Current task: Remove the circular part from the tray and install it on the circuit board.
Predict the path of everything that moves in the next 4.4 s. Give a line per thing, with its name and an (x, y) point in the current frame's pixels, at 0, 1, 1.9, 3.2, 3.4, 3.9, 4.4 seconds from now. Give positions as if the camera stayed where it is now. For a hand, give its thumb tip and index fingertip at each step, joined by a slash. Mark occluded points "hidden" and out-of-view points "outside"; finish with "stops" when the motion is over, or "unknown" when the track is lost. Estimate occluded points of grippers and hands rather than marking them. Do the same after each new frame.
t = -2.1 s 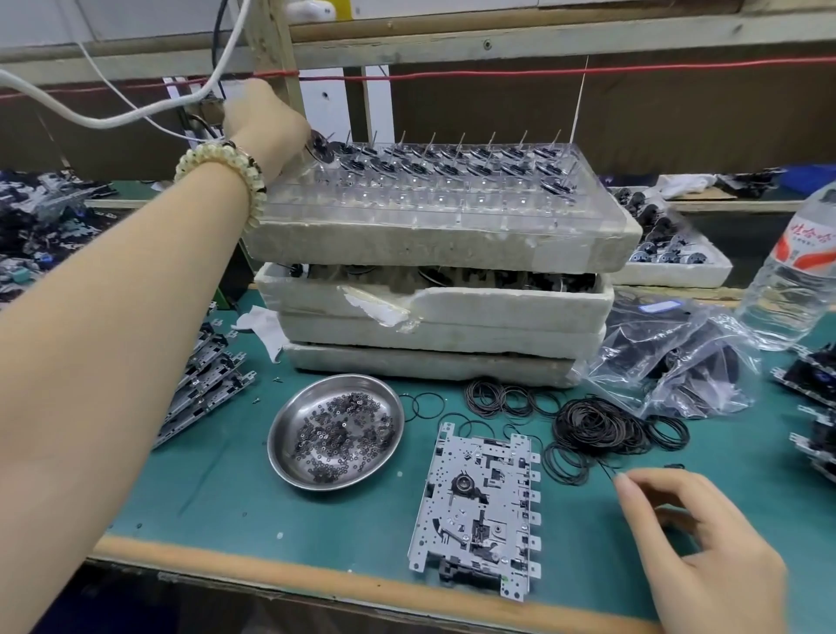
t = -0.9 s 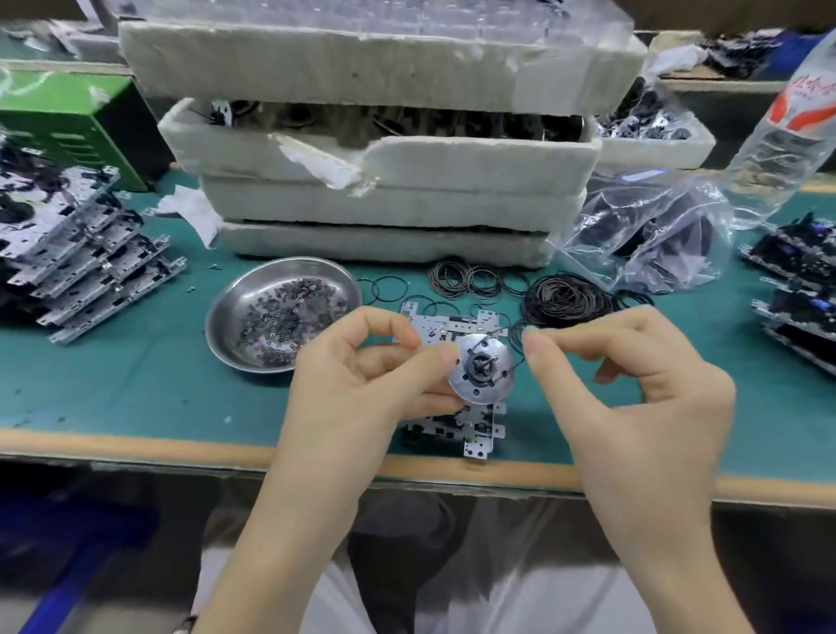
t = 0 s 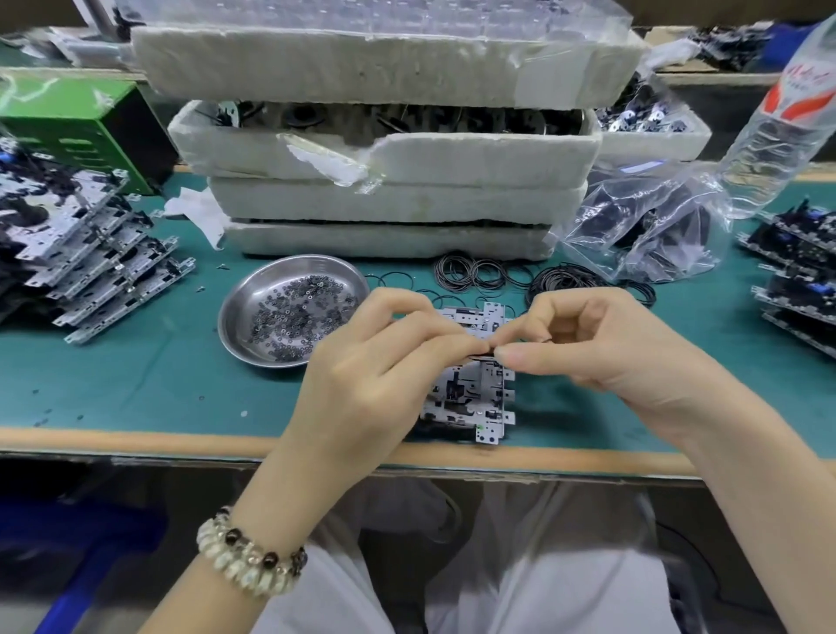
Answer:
metal cassette mechanism board: (464, 375) (460, 384) (477, 378) (498, 382) (491, 374) (500, 371) (509, 368)
round metal flywheel: (483, 353) (494, 368) (508, 349) (522, 347) (518, 342) hidden hidden
thin black rubber belt: (494, 350) (523, 368) (494, 371) (507, 378) (502, 365) hidden hidden
left hand: (447, 325)/(458, 326) (468, 281)/(435, 296) (534, 338)/(526, 334) (452, 287)/(489, 279) (410, 282)/(454, 268) unknown
right hand: (500, 361)/(552, 351) (497, 397)/(558, 389) (466, 393)/(496, 392) (586, 382)/(585, 440) (568, 379)/(587, 431) unknown

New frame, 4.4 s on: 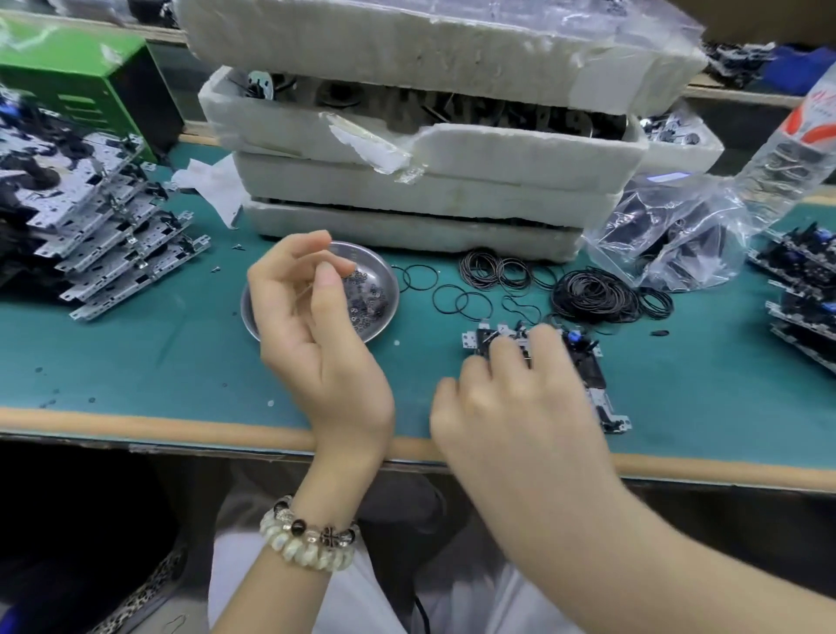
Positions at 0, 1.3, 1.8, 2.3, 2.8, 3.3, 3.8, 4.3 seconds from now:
metal cassette mechanism board: (555, 373) (540, 372) (540, 372) (540, 372) (538, 378) (547, 377) (552, 375) (561, 384)
left hand: (314, 277)/(317, 246) (288, 281)/(282, 250) (291, 283)/(286, 249) (399, 266)/(399, 241) (541, 418)/(524, 280) (540, 421)/(526, 282) (541, 425)/(529, 283) (543, 430)/(531, 289)
right hand: (502, 410)/(492, 448) (347, 267)/(346, 289) (347, 284)/(339, 288) (449, 261)/(457, 265) (516, 321)/(519, 331) (505, 325)/(521, 339) (498, 332)/(516, 332) (502, 325)/(516, 333)

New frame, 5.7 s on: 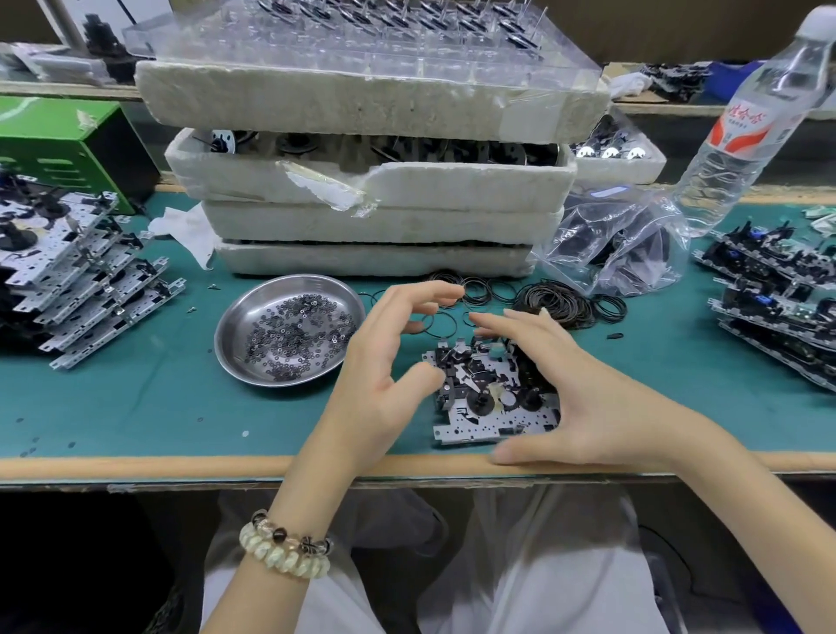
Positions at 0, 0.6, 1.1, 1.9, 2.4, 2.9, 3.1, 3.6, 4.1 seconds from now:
metal cassette mechanism board: (496, 391) (619, 335) (717, 367) (689, 355) stops
metal cassette mechanism board: hidden hidden hidden hidden (7, 227) (7, 227) (7, 227) outside outside
thin black rubber belt: hidden hidden (543, 346) (532, 343) (483, 342) (491, 353) (493, 350) (421, 349) (442, 335)
left hand: (436, 368)/(462, 292) (425, 358)/(449, 294) (435, 360)/(458, 301) (439, 354)/(461, 307) (329, 353)/(342, 331) (133, 296)/(127, 291) (63, 239)/(49, 239) (60, 201)/(12, 217) outside
right hand: (486, 459)/(470, 318) (590, 391)/(620, 264) (695, 395)/(719, 345) (555, 344)/(554, 341) (496, 344)/(492, 348) (519, 362)/(518, 368) (537, 362)/(526, 366) (457, 363)/(457, 366) (474, 346)/(466, 351)

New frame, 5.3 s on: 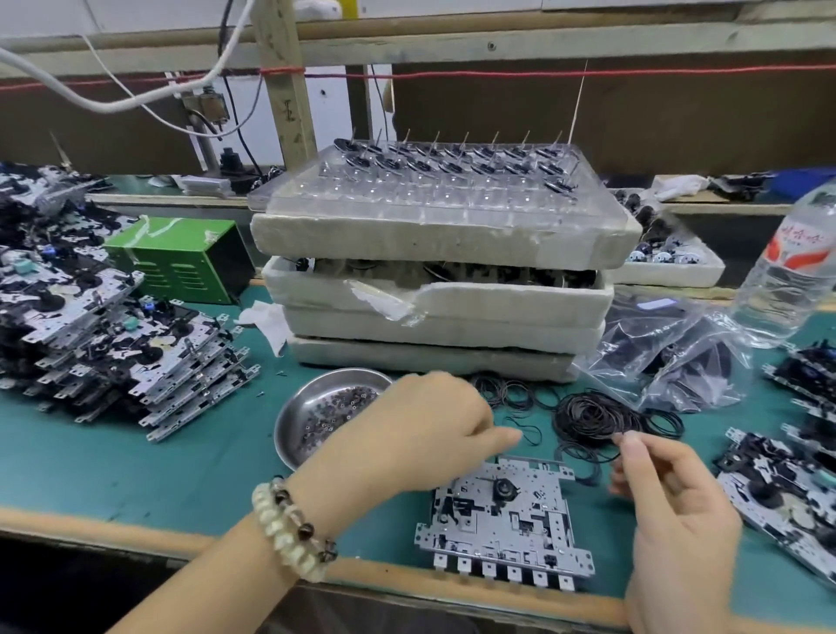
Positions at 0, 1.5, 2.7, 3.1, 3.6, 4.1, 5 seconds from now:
round metal flywheel: (347, 146) (349, 131) (528, 489) (546, 520) (493, 469) (465, 485) (469, 526)
thin black rubber belt: (604, 451) (597, 452) (563, 479) (594, 515) (527, 466) (501, 476) (496, 515)
left hand: (522, 425)/(459, 451) (340, 101)/(313, 117) (491, 508)/(510, 518) (508, 525)/(507, 516) (468, 449)/(476, 438) (441, 466)/(452, 457) (464, 535)/(465, 507)
right hand: (635, 443)/(621, 435) (620, 438)/(615, 437) (584, 461)/(592, 486) (599, 499)/(609, 520) (507, 484)/(551, 472) (473, 494)/(519, 481) (476, 545)/(522, 527)

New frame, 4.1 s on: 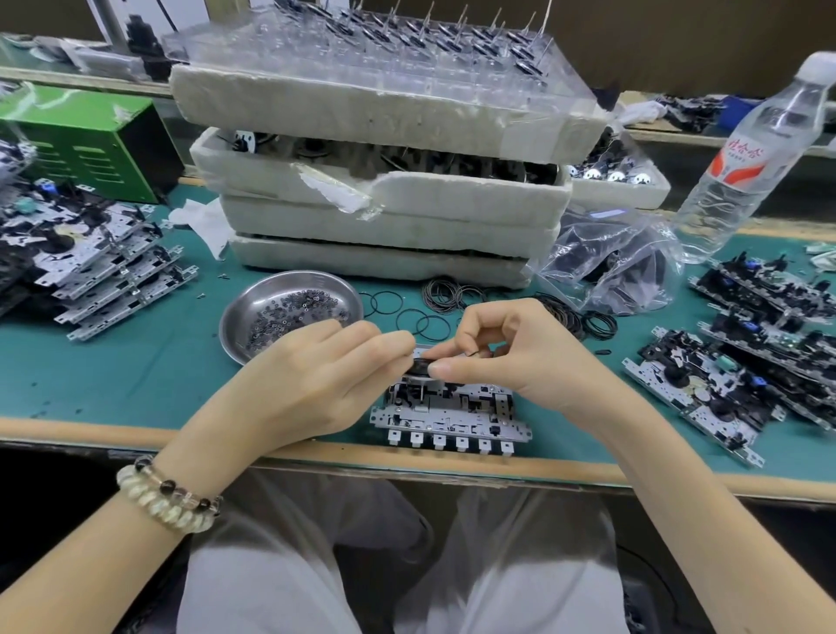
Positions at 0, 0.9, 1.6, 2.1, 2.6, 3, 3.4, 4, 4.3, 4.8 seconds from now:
metal cassette mechanism board: (451, 407) (451, 407) (451, 407) (451, 407) (451, 407) (457, 397) (501, 343) (470, 380) (453, 381) (453, 381)
round metal flywheel: (421, 369) (423, 401) (422, 401) (424, 401) (421, 400) (422, 399) (472, 380) hidden hidden hidden
thin black rubber belt: (455, 359) (449, 394) (449, 387) (440, 371) (441, 381) (441, 377) (475, 351) hidden hidden hidden
left hand: (397, 353)/(409, 342) (419, 402)/(419, 389) (411, 386)/(416, 406) (413, 388)/(413, 409) (387, 358)/(397, 400) (431, 398)/(451, 388) (311, 318)/(359, 284) (200, 311)/(256, 280) stops
right hand: (428, 375)/(472, 363) (429, 419)/(472, 402) (475, 398)/(481, 362) (476, 355)/(450, 368) (539, 357)/(555, 403) (515, 414)/(537, 458) (527, 309)/(558, 349) (336, 387)/(345, 380) (329, 331)/(330, 320) (323, 331)/(310, 318)

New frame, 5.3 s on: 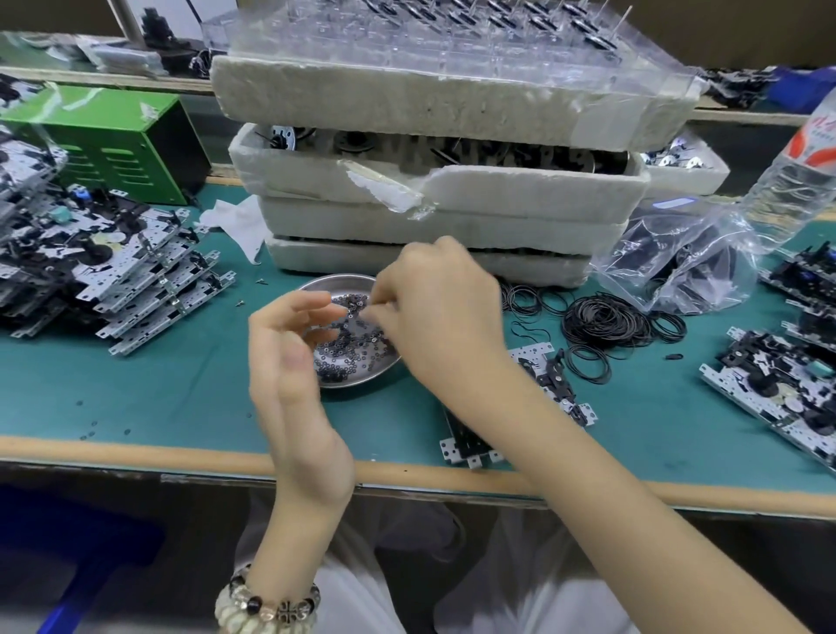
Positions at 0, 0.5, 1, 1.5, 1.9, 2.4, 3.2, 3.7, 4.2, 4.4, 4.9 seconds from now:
metal cassette mechanism board: (522, 399) (506, 407) (510, 401) (512, 403) stops
left hand: (290, 331)/(324, 295) (520, 463)/(494, 339) (516, 464)/(495, 339) (518, 465)/(496, 345) (518, 465)/(496, 347) (522, 466)/(499, 349) (524, 464)/(494, 342) (521, 452)/(488, 330) (522, 452)/(493, 332) (505, 456)/(497, 344) (509, 431)/(488, 325)
right hand: (360, 298)/(373, 298) (513, 370)/(517, 377) (541, 385)/(547, 397) (531, 388)/(550, 410) (528, 395)/(548, 397) (537, 382)/(557, 381) (557, 390)/(578, 370) (553, 419)/(547, 394) (554, 442)/(557, 382) (525, 476)/(512, 328) (514, 483)/(505, 313)

